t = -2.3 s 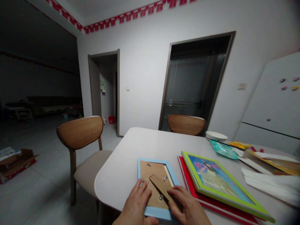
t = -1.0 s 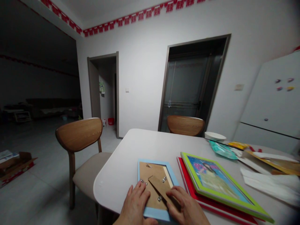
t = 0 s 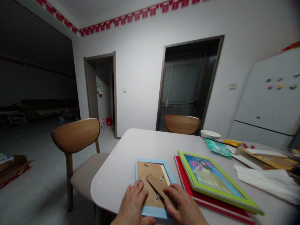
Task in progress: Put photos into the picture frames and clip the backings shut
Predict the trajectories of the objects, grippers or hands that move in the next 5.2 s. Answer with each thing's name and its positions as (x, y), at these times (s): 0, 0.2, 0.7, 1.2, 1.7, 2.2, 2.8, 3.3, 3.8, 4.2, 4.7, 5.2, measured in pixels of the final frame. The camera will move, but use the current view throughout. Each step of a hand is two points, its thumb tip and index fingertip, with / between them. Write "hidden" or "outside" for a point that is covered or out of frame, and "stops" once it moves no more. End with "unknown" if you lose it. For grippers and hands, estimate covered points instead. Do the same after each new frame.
left hand: outside/(149, 193) (155, 224)/(149, 193) (154, 223)/(148, 193) (152, 224)/(148, 192) (152, 223)/(148, 192) (151, 223)/(148, 192) (149, 223)/(145, 190) (146, 224)/(149, 205) (152, 220)/(151, 206) (152, 224)/(149, 211) stops
right hand: (167, 199)/(163, 193) (167, 199)/(162, 192) (167, 199)/(163, 192) (168, 198)/(163, 193) (168, 198)/(163, 192) (168, 198)/(164, 194) (171, 197)/(167, 194) (168, 199)/(164, 194) (161, 193)/(158, 194) (146, 185)/(144, 191) (144, 182)/(144, 188) (156, 190)/(153, 194)

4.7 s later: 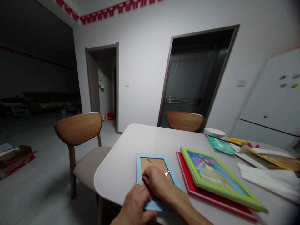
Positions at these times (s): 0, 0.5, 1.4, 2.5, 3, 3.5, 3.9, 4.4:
left hand: (153, 217)/(151, 204) (152, 215)/(150, 204) (149, 216)/(148, 205) (149, 213)/(148, 204) stops
right hand: (146, 177)/(146, 182) (159, 184)/(155, 188) (166, 183)/(161, 171) (166, 178)/(162, 173) (164, 181)/(160, 174) (163, 182)/(164, 184) (162, 182)/(161, 181) (160, 181)/(161, 182)

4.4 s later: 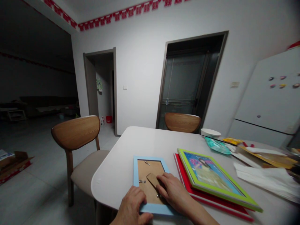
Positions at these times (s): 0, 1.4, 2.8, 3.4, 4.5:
right hand: (158, 184)/(158, 185) (159, 183)/(157, 180) (160, 194)/(157, 184) (144, 184)/(144, 190) (150, 161)/(154, 159)

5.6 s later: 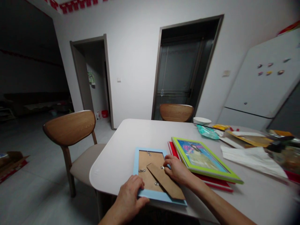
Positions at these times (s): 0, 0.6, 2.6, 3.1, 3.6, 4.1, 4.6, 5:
light blue picture frame: (153, 173) (152, 171) (156, 153) (175, 151) (158, 156) (168, 152) (204, 142) (205, 149)
green picture frame: (201, 157) (201, 157) (201, 157) (201, 157) (201, 157) (201, 157) (201, 157) (204, 163)
left hand: (144, 198)/(144, 192) (161, 207)/(159, 182) unknown
right hand: (167, 168)/(163, 167) (167, 172)/(165, 177) (178, 172)/(165, 171) (195, 157)/(190, 149) (173, 156)/(170, 146) (186, 154)/(181, 141) (216, 139)/(212, 138) (227, 151)/(222, 151)

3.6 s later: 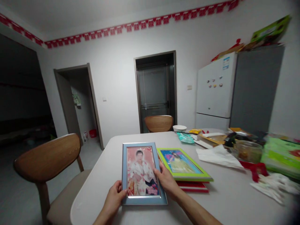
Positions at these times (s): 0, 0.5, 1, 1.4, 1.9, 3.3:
light blue picture frame: (142, 172) (149, 166) (177, 150) (181, 157) (163, 156) (133, 152)
green picture frame: (180, 163) (180, 163) (180, 163) (184, 170) (163, 167) (132, 154)
red picture frame: (185, 184) (185, 184) (185, 184) (183, 179) (165, 176) (132, 162)
left hand: (131, 188)/(129, 184) (138, 183)/(136, 180) (165, 157)/(164, 159) (170, 161)/(166, 162) (154, 162)/(152, 161) (132, 147)/(132, 146)
right hand: (153, 169)/(151, 159) (163, 165)/(159, 153) (185, 146)/(183, 146) (196, 155)/(195, 155) (178, 164)/(176, 161) (139, 146)/(136, 147)

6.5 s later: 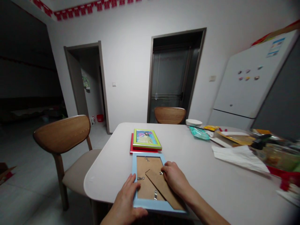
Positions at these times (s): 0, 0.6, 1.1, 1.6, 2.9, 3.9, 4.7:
brown backing board with stand: (152, 178) (152, 174) (153, 176) (152, 175) (153, 177) (157, 176) (123, 174)
left hand: (144, 216)/(141, 186) (142, 211)/(141, 198) (143, 212)/(142, 200) (141, 211)/(142, 199) (144, 215)/(143, 200) (148, 212)/(145, 183) (117, 173)/(114, 166)
right hand: (165, 172)/(162, 175) (166, 168)/(163, 170) (163, 165)/(161, 168) (141, 173)/(140, 178) (157, 183)/(149, 174) (165, 181)/(159, 170) (170, 176)/(169, 167)

